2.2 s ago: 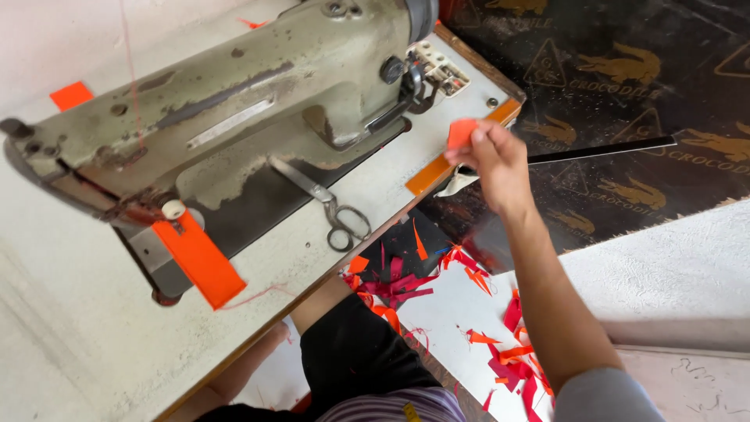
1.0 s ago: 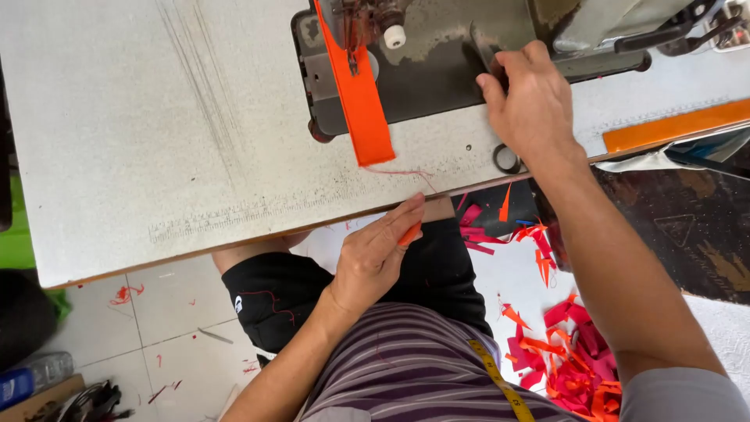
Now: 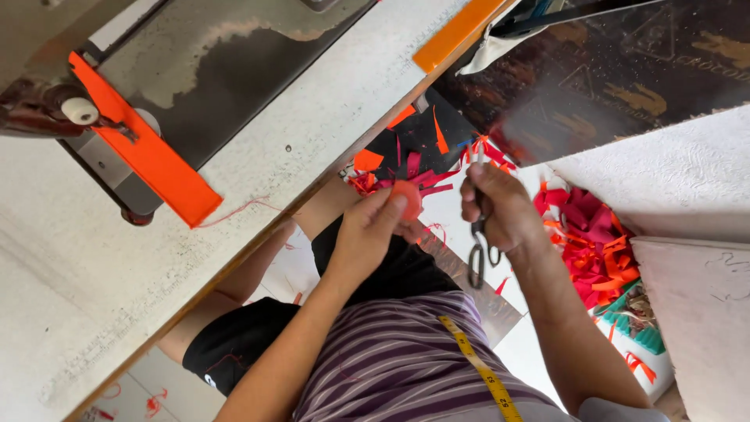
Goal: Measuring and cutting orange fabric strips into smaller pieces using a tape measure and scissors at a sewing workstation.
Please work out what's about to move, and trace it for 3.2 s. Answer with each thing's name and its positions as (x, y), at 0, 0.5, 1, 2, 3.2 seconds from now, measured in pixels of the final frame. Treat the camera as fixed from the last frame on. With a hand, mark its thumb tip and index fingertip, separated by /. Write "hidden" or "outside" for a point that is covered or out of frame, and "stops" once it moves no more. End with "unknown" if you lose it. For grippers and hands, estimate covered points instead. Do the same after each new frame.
orange tailor's chalk: (405, 198) (402, 189) (396, 197) (391, 205) (400, 224)
metal scissors: (478, 223) (464, 228) (439, 241) (480, 232) (468, 268)
left hand: (405, 199)/(418, 198) (406, 193)/(409, 184) (409, 207)/(400, 186) (397, 209)/(397, 208) (397, 227)/(401, 228)
right hand: (474, 168)/(466, 184) (455, 186)/(450, 194) (417, 206)/(418, 210) (469, 187)/(463, 194) (432, 236)/(434, 245)

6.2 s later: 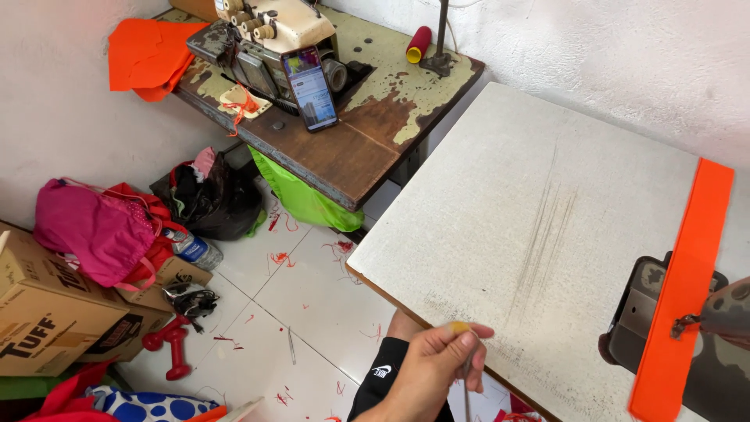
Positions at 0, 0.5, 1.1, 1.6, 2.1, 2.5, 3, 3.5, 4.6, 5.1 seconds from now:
yellow and white tape measure: (465, 373) outside outside outside outside outside outside outside outside outside
long orange fabric strip: (689, 279) (689, 279) (678, 309) (671, 340) (663, 356) stops
left hand: (478, 337)/(494, 339) (585, 374)/(585, 363) (626, 396)/(616, 395) (624, 417)/(610, 419) (619, 417)/(618, 413) (614, 407)/(607, 405) (619, 410)/(606, 413) (619, 413)/(601, 413) (612, 411)/(598, 409) (610, 407)/(597, 407)
right hand: (486, 413)/(482, 395) outside outside outside outside outside outside outside outside outside

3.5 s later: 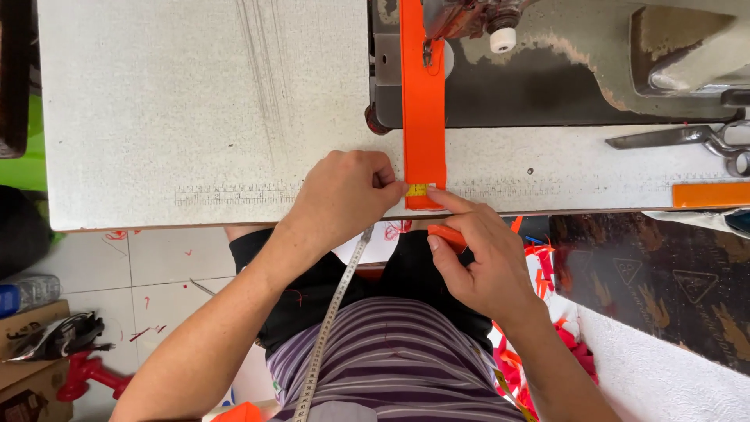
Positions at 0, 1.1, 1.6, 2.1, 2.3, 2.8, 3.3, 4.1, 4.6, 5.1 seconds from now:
orange tailor's chalk: (446, 236) (486, 182) (457, 184) (454, 190) (453, 232) (451, 133) (310, 156) (291, 180) (319, 259) (320, 249)
yellow and white tape measure: (332, 307) (333, 304) (329, 301) (327, 300) (327, 298) (325, 307) (279, 291) (218, 156) (188, 267) (190, 249)
long orange fabric strip: (423, 94) (423, 94) (423, 94) (423, 94) (423, 94) (419, 80) (327, 41) (291, 31) (290, 77) (294, 79)
left hand: (396, 186)/(388, 194) (392, 186)/(385, 192) (391, 183)/(384, 190) (411, 154)/(402, 161) (417, 154)/(409, 157) (414, 155)/(407, 162) (303, 179)/(295, 181) outside (260, 95)/(243, 114) (261, 90)/(230, 106)
right hand: (429, 232)/(437, 236) (474, 187)/(467, 202) (449, 175)/(450, 207) (442, 179)/(462, 216) (438, 225)/(474, 254) (437, 136)/(442, 143) (301, 160)/(313, 156) (280, 179)/(298, 192) (304, 256)/(313, 259) (306, 247)/(306, 251)

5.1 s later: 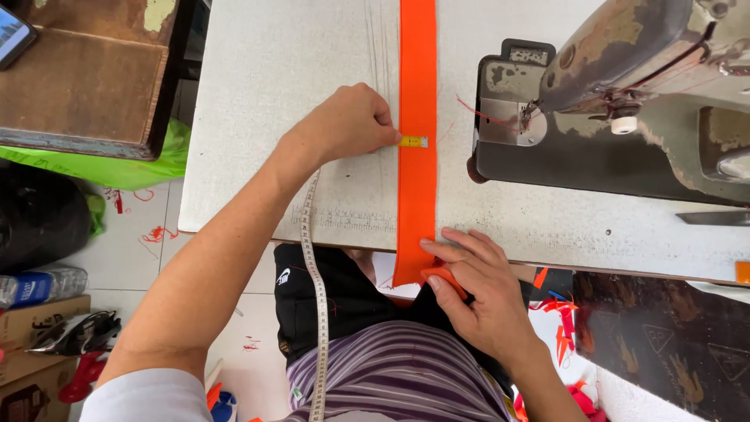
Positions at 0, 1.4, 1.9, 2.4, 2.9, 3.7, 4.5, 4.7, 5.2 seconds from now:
orange tailor's chalk: (443, 279) (440, 131) (442, 130) (441, 129) (446, 267) (468, 205) (460, 89) (450, 83) (449, 84)
yellow and white tape measure: (312, 264) (311, 269) (312, 267) (318, 274) (330, 347) (320, 232) (321, 223) stops
long orange fabric strip: (417, 129) (417, 129) (417, 129) (419, 155) (421, 130) (422, 117) stops
left hand: (395, 135)/(373, 145) (392, 135)/(380, 140) (392, 134)/(377, 140) (425, 103)/(422, 94) (427, 212)/(413, 211) (401, 86)/(380, 97) (400, 91)/(376, 94) (400, 92)/(381, 97) (400, 92)/(383, 97)
right hand: (432, 276)/(426, 279) (433, 131)/(444, 162) (435, 128)/(444, 159) (434, 134)/(459, 158) (431, 260)/(448, 275) (467, 202)/(453, 213) (456, 86)/(459, 116) (442, 81)/(465, 112) (443, 85)/(461, 110)

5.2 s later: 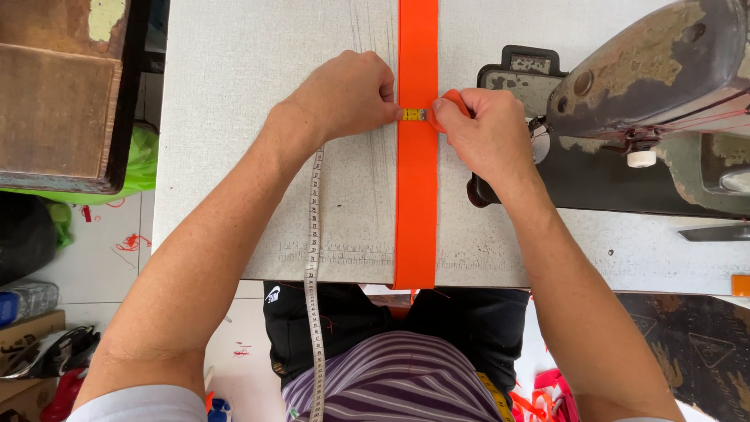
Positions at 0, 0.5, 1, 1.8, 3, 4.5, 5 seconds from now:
orange tailor's chalk: (449, 107) (455, 104) (463, 209) (463, 329) (449, 118) (442, 329) (448, 320)
yellow and white tape measure: (312, 258) (313, 263) (297, 319) (320, 285) (322, 273) (344, 293) (331, 273)
long orange fabric strip: (417, 138) (417, 138) (418, 149) (425, 158) (419, 149) (424, 151) (421, 144)
left hand: (393, 112)/(375, 118) (388, 99)/(375, 109) (420, 109)/(417, 96) (393, 122)/(374, 136) (393, 126)/(373, 132) (408, 134)/(385, 153) (402, 114)/(376, 126)
right hand: (442, 106)/(463, 137) (440, 104)/(472, 136) (455, 208)/(495, 226) (449, 328)/(459, 336) (443, 116)/(473, 151) (429, 327)/(452, 340) (432, 316)/(439, 327)

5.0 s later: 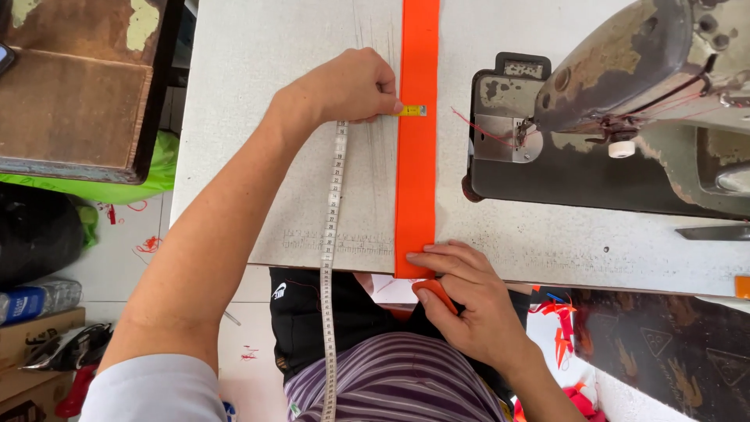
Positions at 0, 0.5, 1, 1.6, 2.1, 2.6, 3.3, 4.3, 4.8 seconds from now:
orange tailor's chalk: (434, 293) (431, 288) (428, 286) (428, 284) (440, 101) (443, 99) (429, 260) (430, 277) (428, 276)
yellow and white tape measure: (328, 252) (328, 248) (329, 246) (328, 244) (326, 243) (329, 244) (333, 309) (336, 266) (335, 267)
long orange fabric strip: (417, 138) (417, 138) (417, 138) (417, 138) (417, 138) (417, 138) (407, 196) stops
left hand: (397, 106)/(372, 115) (394, 107)/(366, 112) (396, 107)/(373, 114) (395, 108)/(373, 114) (392, 106)/(372, 106) (384, 98)/(373, 102) (414, 168)/(402, 168) (382, 108)/(360, 123) (381, 107)/(358, 122)
right hand: (419, 288)/(426, 300) (415, 284)/(424, 297) (414, 282)/(426, 296) (416, 277)/(425, 291) (434, 98)/(442, 132) (434, 100)/(454, 127) (421, 251)/(426, 262) (415, 271)/(429, 286) (415, 271)/(427, 285)

